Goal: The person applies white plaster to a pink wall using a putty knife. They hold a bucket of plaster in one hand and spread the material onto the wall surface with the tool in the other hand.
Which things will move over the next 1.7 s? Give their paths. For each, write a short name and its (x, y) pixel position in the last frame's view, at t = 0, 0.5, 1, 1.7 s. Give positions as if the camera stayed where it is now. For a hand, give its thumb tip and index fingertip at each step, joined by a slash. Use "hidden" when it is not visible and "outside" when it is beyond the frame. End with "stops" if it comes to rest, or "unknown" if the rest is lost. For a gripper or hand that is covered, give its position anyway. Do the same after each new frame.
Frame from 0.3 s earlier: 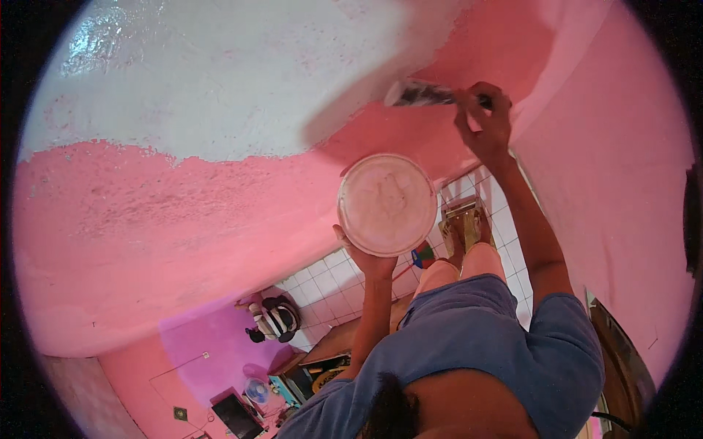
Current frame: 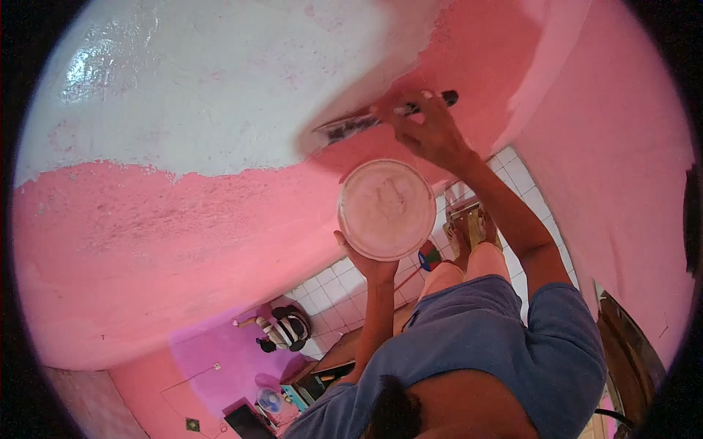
black-handled spreading brush: (387, 115) (404, 106) (436, 83) (421, 80)
right hand: (404, 126)/(383, 111) (422, 111)/(413, 87) (451, 98)/(445, 74) (439, 89)/(416, 65)

